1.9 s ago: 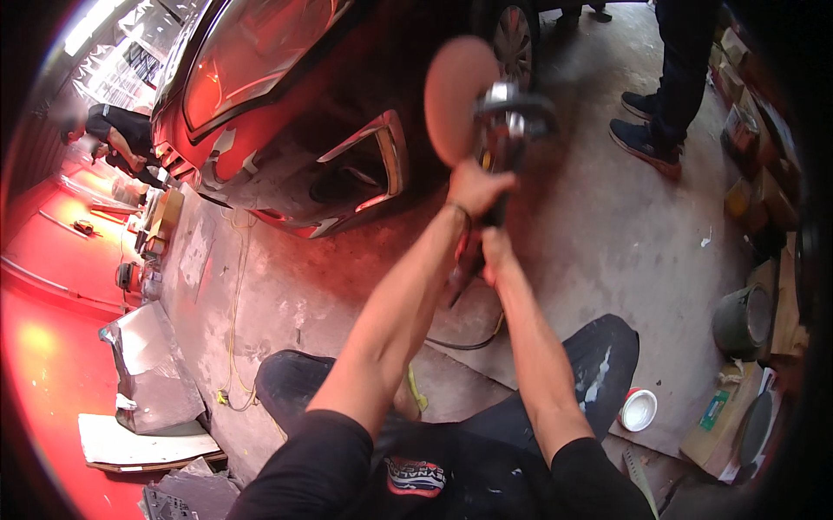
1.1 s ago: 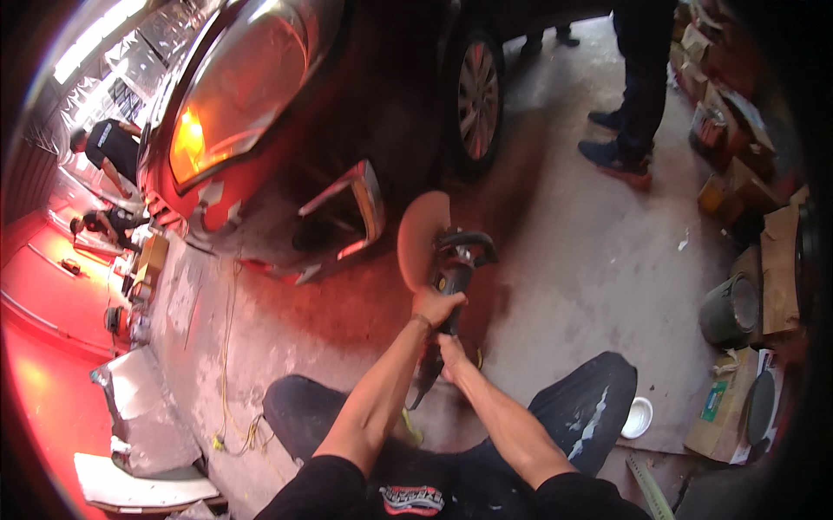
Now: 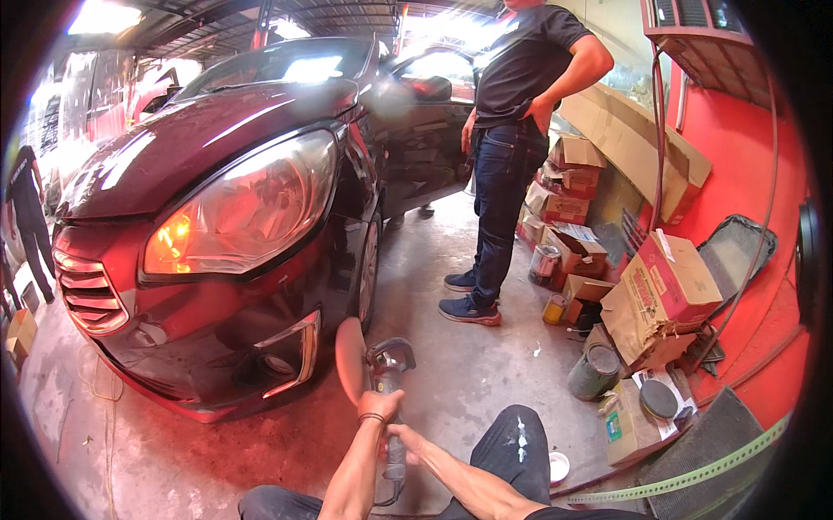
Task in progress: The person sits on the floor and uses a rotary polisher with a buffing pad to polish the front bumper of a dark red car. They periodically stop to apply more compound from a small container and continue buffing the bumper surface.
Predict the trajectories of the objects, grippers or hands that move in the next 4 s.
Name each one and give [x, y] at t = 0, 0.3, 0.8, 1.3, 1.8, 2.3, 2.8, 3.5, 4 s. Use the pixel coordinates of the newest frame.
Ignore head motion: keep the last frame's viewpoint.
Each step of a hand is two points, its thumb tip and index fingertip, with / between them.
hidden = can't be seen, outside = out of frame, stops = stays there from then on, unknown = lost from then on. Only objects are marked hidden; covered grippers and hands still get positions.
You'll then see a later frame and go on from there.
rotary polisher with buffing pad: [383, 378] [390, 342] [376, 293] [353, 419] [357, 409] [345, 429] [356, 423] [374, 358] [403, 303]
left hand: [400, 394]/[384, 401] [407, 362]/[389, 369] [402, 317]/[379, 318] [372, 437]/[345, 435] [370, 427]/[344, 424] [359, 448]/[336, 448] [371, 439]/[339, 429] [397, 380]/[371, 371] [423, 326]/[408, 320]
right hand: [381, 429]/[378, 437] [386, 400]/[383, 409] [373, 362]/[368, 369] [349, 473]/[338, 475] [347, 455]/[333, 457] [335, 474]/[320, 478] [348, 478]/[331, 468] [372, 424]/[366, 424] [407, 383]/[403, 379]

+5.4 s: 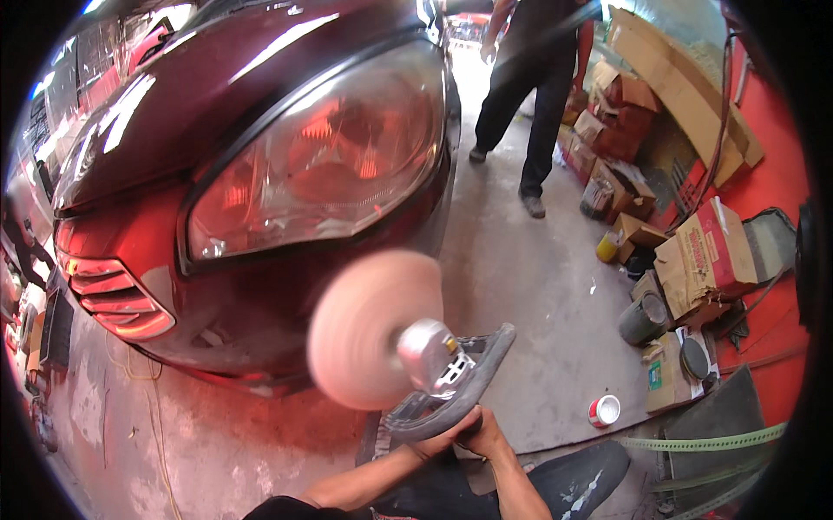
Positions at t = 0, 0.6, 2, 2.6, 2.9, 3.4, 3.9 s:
rotary polisher with buffing pad: [433, 377] [490, 334] [481, 312] [485, 323] [467, 369] [471, 349] outside
left hand: [485, 413]/[478, 391] [514, 367]/[497, 335] [497, 348]/[468, 316] [500, 358]/[469, 343] [488, 399]/[458, 377] [502, 388]/[471, 355] outside
right hand: [453, 426]/[456, 406] [476, 413]/[474, 404] [467, 389]/[457, 382] [488, 388]/[469, 386] [482, 416]/[478, 401] [475, 412]/[474, 396] [456, 500]/[430, 507]

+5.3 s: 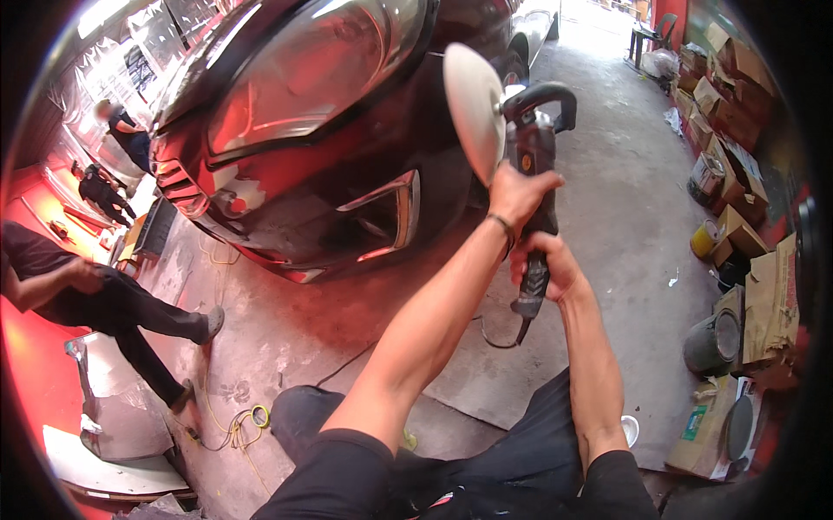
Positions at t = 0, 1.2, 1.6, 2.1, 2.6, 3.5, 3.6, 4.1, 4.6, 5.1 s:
rotary polisher with buffing pad: [527, 143] [519, 173] [511, 164] [545, 112] [551, 104] [560, 107] [558, 102] [529, 126] [476, 246] [445, 294]
left hand: [557, 179]/[536, 179] [529, 205]/[512, 205] [532, 199]/[515, 200] [567, 141]/[550, 147] [570, 128]/[556, 136] [586, 125]/[578, 126] [585, 121]/[577, 121] [557, 150]/[540, 140] [487, 276]/[464, 269] [450, 324]/[432, 309]
right hand: [525, 241]/[518, 247] [490, 251]/[486, 257] [493, 254]/[489, 261] [543, 189]/[539, 193] [547, 166]/[543, 173] [571, 184]/[572, 184] [571, 180]/[571, 180] [527, 214]/[525, 213] [445, 309]/[441, 314] [408, 350]/[404, 354]

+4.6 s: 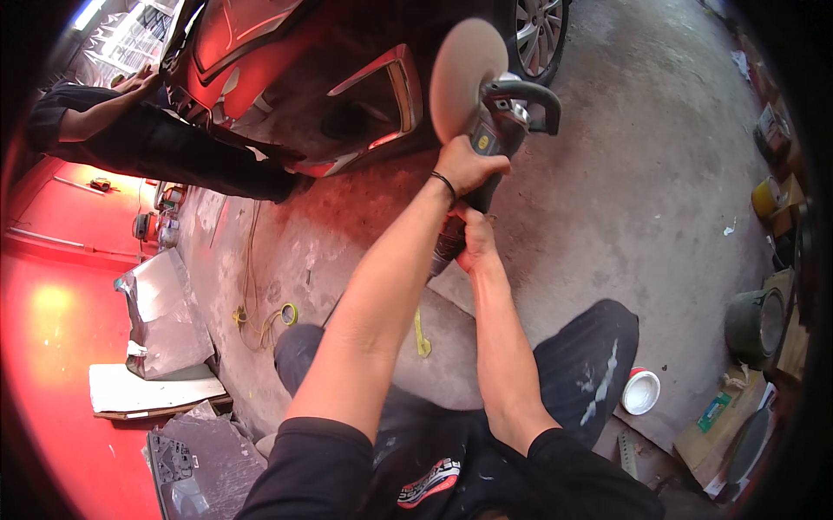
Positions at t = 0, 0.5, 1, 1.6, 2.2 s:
rotary polisher with buffing pad: [492, 131] [461, 186] [483, 173] [407, 222] [312, 237]
left hand: [505, 168]/[483, 159] [465, 220]/[450, 203] [492, 207]/[474, 194] [401, 252]/[394, 228] [319, 257]/[324, 245]
right hand: [451, 200]/[447, 206] [416, 246]/[412, 250] [450, 222]/[441, 218] [364, 266]/[357, 258] [329, 292]/[336, 285]

